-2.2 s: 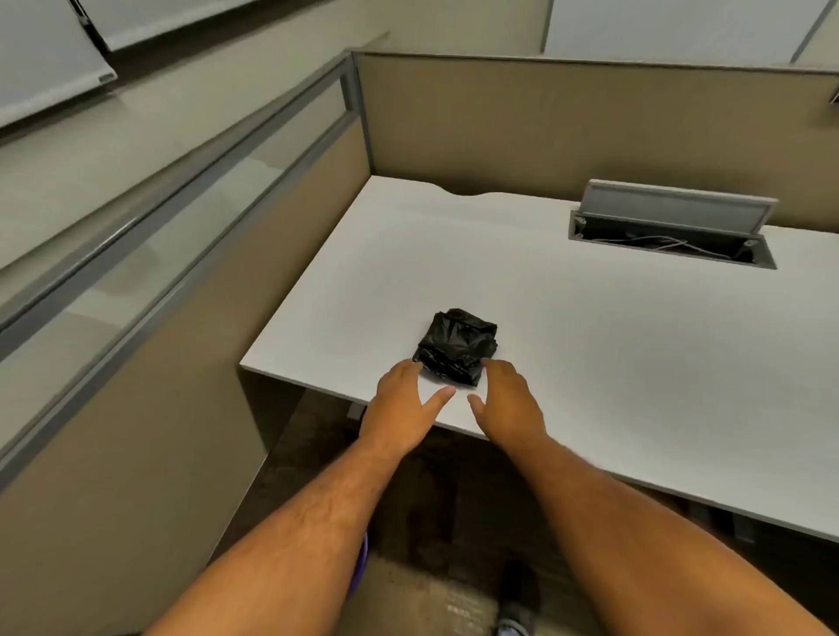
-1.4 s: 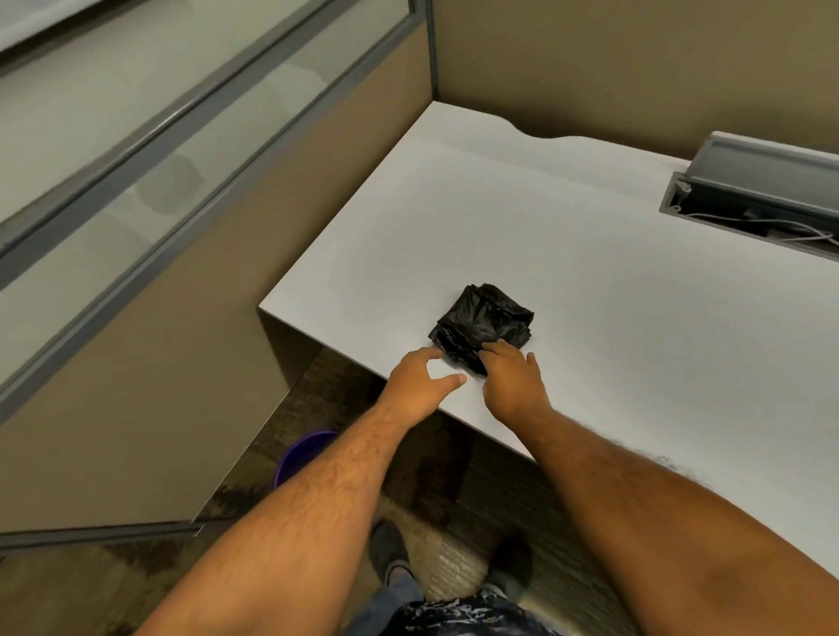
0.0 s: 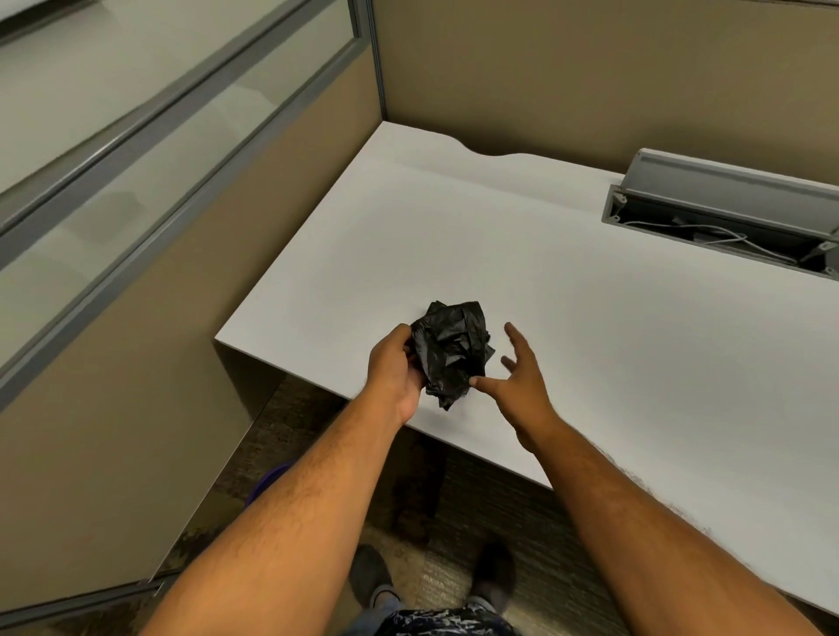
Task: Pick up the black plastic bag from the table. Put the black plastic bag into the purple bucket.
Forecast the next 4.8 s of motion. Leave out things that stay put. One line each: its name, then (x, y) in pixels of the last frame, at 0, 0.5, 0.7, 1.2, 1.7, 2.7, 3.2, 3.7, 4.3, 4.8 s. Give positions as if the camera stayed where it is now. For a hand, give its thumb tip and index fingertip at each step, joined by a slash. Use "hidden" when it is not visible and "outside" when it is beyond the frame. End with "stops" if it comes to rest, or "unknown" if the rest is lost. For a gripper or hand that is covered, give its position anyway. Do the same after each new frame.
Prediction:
black plastic bag: (450, 350) (412, 381) (376, 416) (275, 480) (235, 534) (244, 616) (198, 555) (233, 529) (292, 540) (299, 529)
left hand: (415, 336)/(431, 335) (374, 373)/(394, 369) (331, 412)/(346, 403) (228, 485)/(237, 468) (166, 539)/(194, 519) (189, 611)/(188, 620) (133, 548)/(135, 572) (186, 528)/(185, 521) (272, 541)/(265, 534) (274, 503)/(266, 518)
right hand: (467, 383)/(503, 326) (437, 407)/(436, 405) (418, 411)/(405, 430) (364, 555)/(348, 555) (228, 600)/(247, 540) (254, 590)/(246, 576) (210, 565)/(209, 565) (257, 545)/(262, 505) (301, 526)/(305, 541) (316, 531)/(326, 530)

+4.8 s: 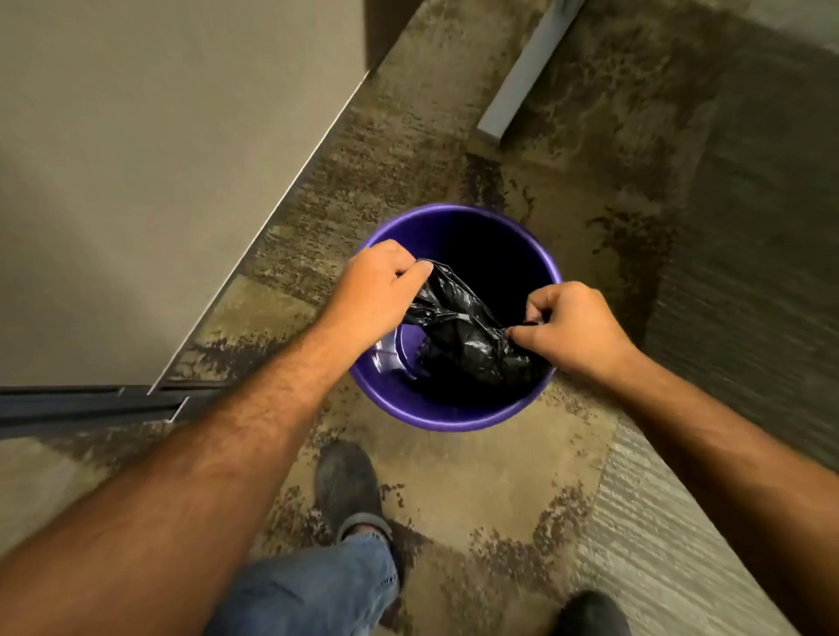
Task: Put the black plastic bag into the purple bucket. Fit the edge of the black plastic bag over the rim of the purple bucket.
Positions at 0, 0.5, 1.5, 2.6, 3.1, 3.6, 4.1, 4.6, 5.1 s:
black plastic bag: (465, 330) (441, 302) (477, 341) (451, 261) (450, 307) (451, 315) (453, 337) (443, 329) (449, 326)
left hand: (425, 263)/(404, 295) (428, 226)/(410, 221) (434, 290)/(471, 249) (379, 310)/(371, 262) (378, 395)/(365, 339) (376, 429)/(399, 364) (393, 424)/(398, 423) (467, 438)/(491, 410) (489, 431)/(539, 413)
right hand: (515, 334)/(548, 333) (481, 314)/(458, 317) (484, 273)/(502, 284) (536, 273)/(512, 250) (561, 355)/(562, 298) (572, 354)/(561, 354) (577, 381)/(566, 381) (551, 367)/(535, 364) (541, 302)/(565, 300)

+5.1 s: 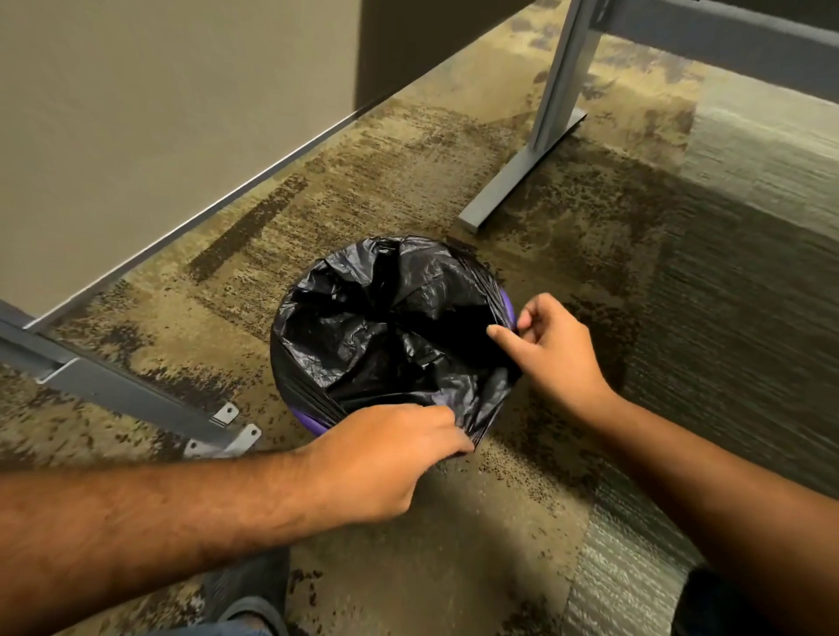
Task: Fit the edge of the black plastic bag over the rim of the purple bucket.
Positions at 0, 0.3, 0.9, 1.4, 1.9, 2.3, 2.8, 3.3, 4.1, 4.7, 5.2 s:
black plastic bag: (393, 336) (396, 335) (397, 336) (400, 328) (396, 330) (405, 331) (405, 340) (402, 350) (422, 349) (412, 344) (408, 344)
purple bucket: (395, 349) (395, 349) (395, 349) (395, 349) (395, 349) (395, 349) (395, 349) (395, 349) (395, 349) (395, 349) (412, 346)
left hand: (420, 459)/(482, 441) (421, 467)/(478, 449) (443, 472)/(478, 464) (410, 464)/(473, 441) (454, 466)/(506, 434) (439, 463)/(484, 457) (335, 416)/(344, 403) (293, 434)/(298, 425) (323, 433)/(332, 427) (292, 340)/(312, 348) (291, 310)/(307, 317)
right hand: (494, 330)/(520, 331) (500, 314)/(521, 315) (519, 307)/(520, 302) (525, 332)/(524, 321) (500, 363)/(520, 332) (521, 397)/(532, 366) (511, 397)/(520, 382) (511, 424)/(517, 410) (525, 424)/(524, 410) (531, 314)/(539, 344) (521, 290)/(523, 313)

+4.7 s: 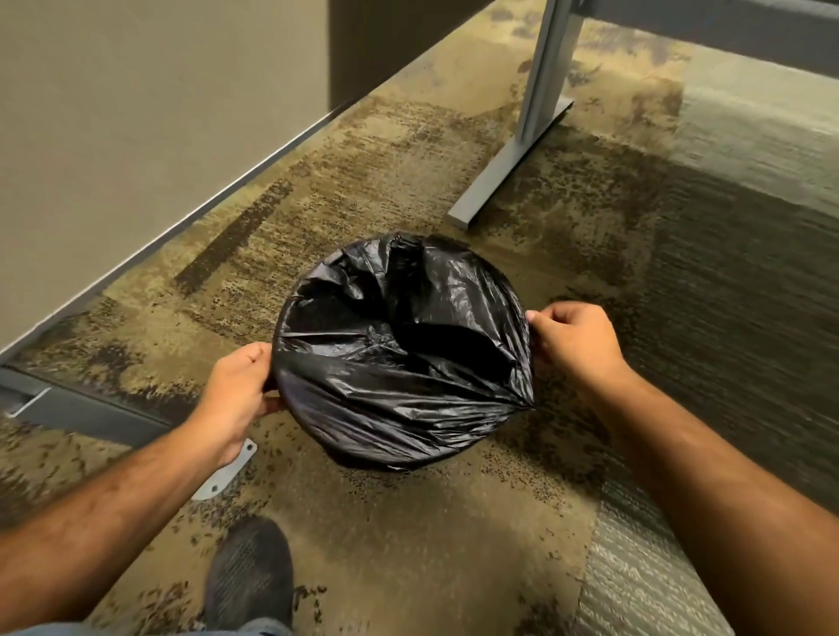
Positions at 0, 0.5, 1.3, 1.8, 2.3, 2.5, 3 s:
black plastic bag: (404, 350) (400, 350) (398, 354) (440, 346) (684, 317) (746, 330) (760, 337)
purple bucket: (404, 355) (403, 353) (400, 357) (490, 340) (764, 328) (812, 349) (818, 360)
left hand: (280, 353)/(301, 359) (277, 322)/(295, 327) (289, 334)/(288, 338) (346, 323)/(352, 312) (590, 280)/(588, 273) (647, 291)/(639, 289) (668, 289)/(666, 285)
right hand: (526, 311)/(536, 343) (513, 287)/(517, 311) (490, 319)/(506, 337) (548, 372)/(552, 353) (814, 367)/(808, 357) outside outside

